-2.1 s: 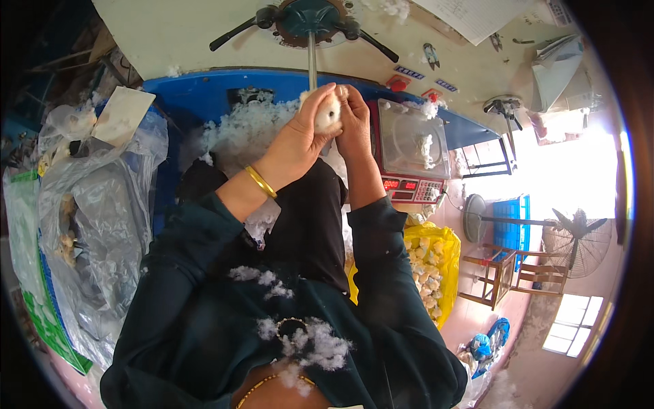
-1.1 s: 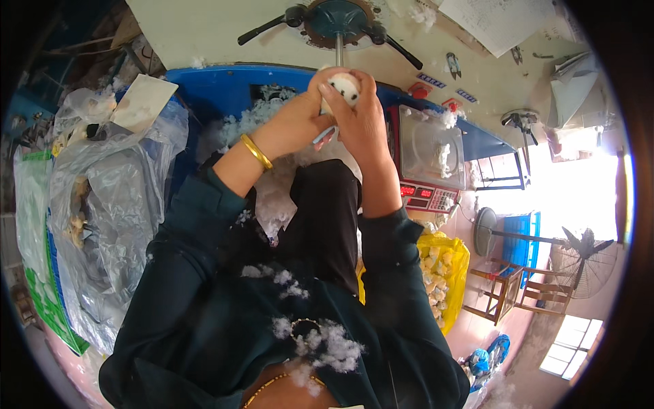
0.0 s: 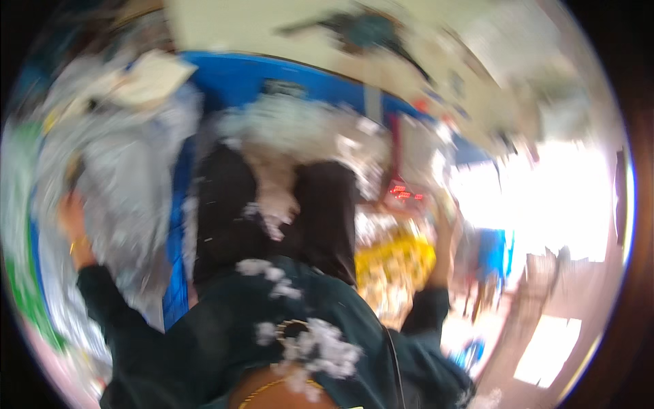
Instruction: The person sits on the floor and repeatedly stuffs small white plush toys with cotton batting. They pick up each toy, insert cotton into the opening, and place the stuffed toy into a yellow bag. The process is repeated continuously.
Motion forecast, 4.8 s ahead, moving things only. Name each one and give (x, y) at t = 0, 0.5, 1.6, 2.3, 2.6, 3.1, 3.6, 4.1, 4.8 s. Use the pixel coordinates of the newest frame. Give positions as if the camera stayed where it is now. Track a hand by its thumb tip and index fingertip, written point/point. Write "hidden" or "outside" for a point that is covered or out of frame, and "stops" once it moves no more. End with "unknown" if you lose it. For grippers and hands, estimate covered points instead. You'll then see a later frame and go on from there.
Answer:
cream plush toy with blue tag: (443, 204) (430, 173) hidden hidden hidden hidden hidden hidden hidden
cream plush toy with blue tag: hidden hidden (304, 162) (366, 109) (363, 106) (365, 98) (371, 121) (377, 131) (387, 124)
left hand: (76, 194)/(77, 189) (69, 192)/(65, 191) (300, 163)/(303, 135) (365, 92)/(366, 90) (371, 86)/(367, 92) (366, 92)/(357, 87) (376, 136)/(383, 98) (382, 153)/(387, 110) (376, 153)/(392, 110)
right hand: (441, 207)/(455, 202) (439, 177)/(445, 185) (403, 190)/(407, 178) (385, 93)/(379, 106) (382, 83)/(371, 96) (383, 79)/(375, 93) (395, 102)/(385, 108) (398, 115)/(387, 109) (375, 128)/(391, 104)

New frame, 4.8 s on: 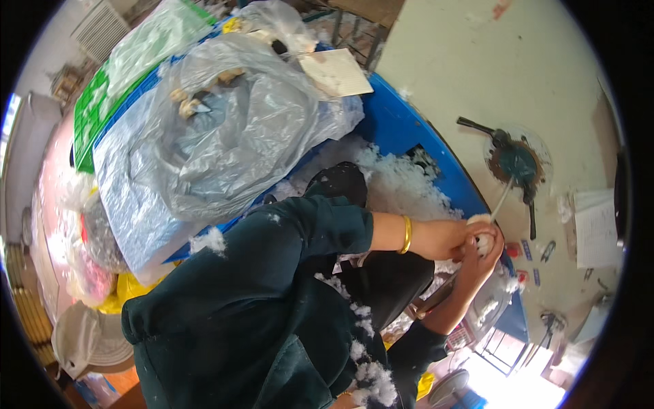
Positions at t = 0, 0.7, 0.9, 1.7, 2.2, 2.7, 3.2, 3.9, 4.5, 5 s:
cream plush toy with blue tag: (191, 106) (183, 105) (192, 100) (437, 236) (479, 235) (494, 216) (487, 227) (491, 218) (469, 265) hidden
left hand: (460, 255)/(493, 229) (190, 115)/(188, 103) (200, 102)/(193, 98) (413, 206)/(416, 199) (477, 213)/(477, 218) (488, 220)/(494, 200) (469, 236)/(490, 203) (454, 226)/(487, 200) (236, 92)/(239, 91) (244, 79)/(240, 74)
right hand: (472, 234)/(494, 224) (441, 367)/(450, 369) (439, 365)/(448, 365) (427, 240)/(435, 228) (485, 224)/(479, 223) (494, 206)/(487, 210) (493, 220)/(485, 217) (467, 207)/(495, 207) (462, 270)/(484, 261) (429, 362)/(436, 362)

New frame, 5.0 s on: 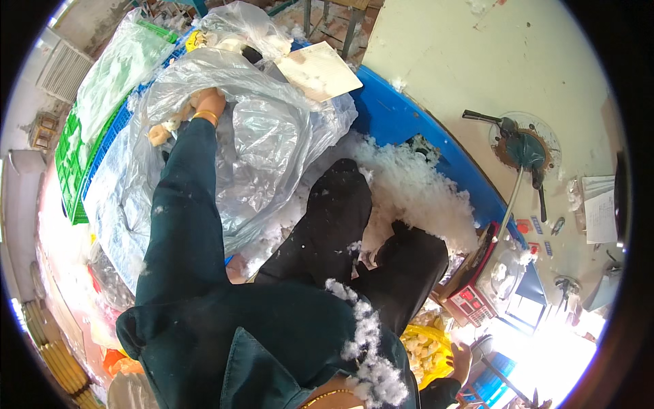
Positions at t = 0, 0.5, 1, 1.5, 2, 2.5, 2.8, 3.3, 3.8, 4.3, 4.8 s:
cream plush toy with blue tag: (200, 99) (290, 138) (441, 244) (488, 213) (490, 210) (495, 215) (493, 231) (496, 236) (499, 228) (494, 240) hidden
left hand: (226, 90)/(220, 86) (283, 164)/(288, 127) (436, 249)/(440, 232) (495, 199)/(484, 203) (504, 201)/(502, 201) (501, 233)/(512, 203) (494, 249)/(514, 222) (490, 259)/(508, 226) (489, 243)/(517, 216) (467, 260)/(496, 236) (226, 113)/(230, 104)
right hand: (453, 347)/(459, 345) (426, 249)/(438, 230) (444, 257)/(448, 243) (502, 207)/(496, 213) (506, 207)/(500, 206) (506, 207)/(501, 208) (510, 221)/(503, 220) (520, 236)/(505, 223) (506, 227)/(510, 215) (481, 242)/(504, 232) (464, 338)/(475, 334)

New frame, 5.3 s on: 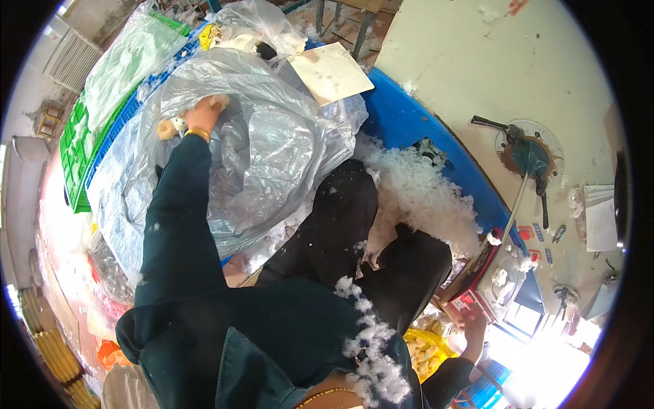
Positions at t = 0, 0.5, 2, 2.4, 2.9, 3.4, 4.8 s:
cream plush toy with blue tag: (218, 102) (388, 188) (506, 236) (505, 242) (500, 238) (504, 238) hidden
cream plush toy with blue tag: (168, 129) (168, 129) (168, 129) (168, 129) (168, 129) (168, 129) (187, 147)
left hand: (215, 101)/(212, 96) (369, 184)/(376, 169) (496, 244)/(514, 214) (494, 249)/(514, 217) (481, 245)/(505, 217) (480, 248)/(508, 224) (183, 135)/(188, 132)
right hand: (464, 311)/(470, 302) (376, 219)/(385, 198) (509, 221)/(504, 219) (519, 231)/(505, 220) (476, 227)/(504, 219) (488, 230)/(503, 218) (463, 277)/(468, 264)

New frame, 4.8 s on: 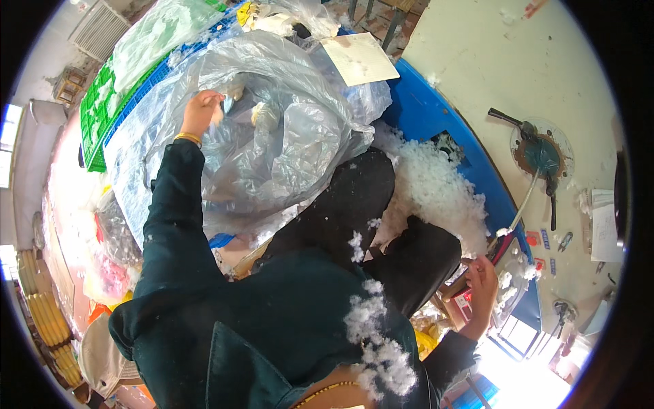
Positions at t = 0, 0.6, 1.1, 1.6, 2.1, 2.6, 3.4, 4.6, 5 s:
cream plush toy with blue tag: (217, 110) (502, 241) (512, 260) (529, 248) (536, 225) (533, 237) (544, 234) hidden hidden
cream plush toy with blue tag: (264, 116) hidden hidden hidden hidden hidden hidden (252, 115) (307, 80)
left hand: (214, 99)/(219, 97) (439, 180)/(450, 167) (475, 223)/(473, 220) (502, 212)/(495, 204) (516, 215)/(519, 192) (498, 231)/(521, 205) (497, 221)/(520, 199) (253, 112)/(254, 107) (297, 101)/(303, 98)
right hand: (471, 270)/(477, 259) (444, 202)/(441, 198) (479, 237)/(478, 233) (509, 214)/(500, 221) (521, 193)/(513, 199) (527, 214)/(514, 210) (501, 198)/(523, 199) (464, 331)/(472, 327) (455, 252)/(462, 239)

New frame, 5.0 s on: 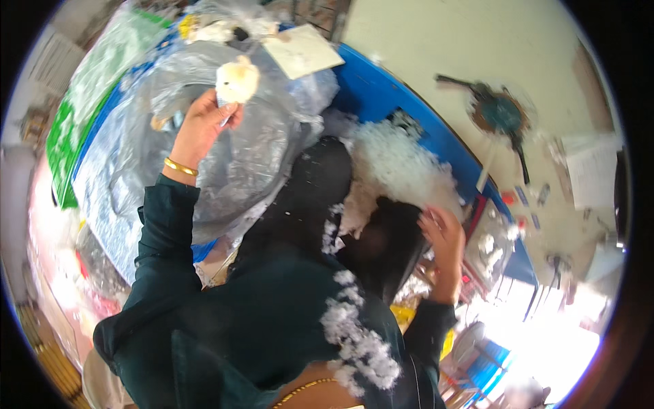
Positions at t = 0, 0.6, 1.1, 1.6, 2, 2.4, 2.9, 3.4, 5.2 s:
cream plush toy with blue tag: (237, 82) (431, 211) (476, 145) (476, 179) (465, 173) (469, 184) (466, 179) (477, 269) hidden
cream plush toy with blue tag: (163, 122) (163, 122) (163, 122) (163, 122) (163, 122) (163, 122) (163, 122) (163, 122) (424, 199)
left hand: (234, 105)/(239, 101) (428, 194)/(433, 194) (476, 135)/(475, 140) (479, 198)/(492, 170) (462, 190)/(478, 157) (460, 201)/(486, 182) (457, 197)/(481, 175) (265, 106)/(267, 104) (448, 196)/(443, 197)
right hand: (425, 223)/(429, 208) (440, 210)/(439, 202) (489, 144)/(482, 146) (485, 174)/(483, 176) (483, 176)/(477, 172) (476, 187)/(484, 177) (456, 181)/(478, 172) (460, 283)/(471, 274) (454, 202)/(450, 203)

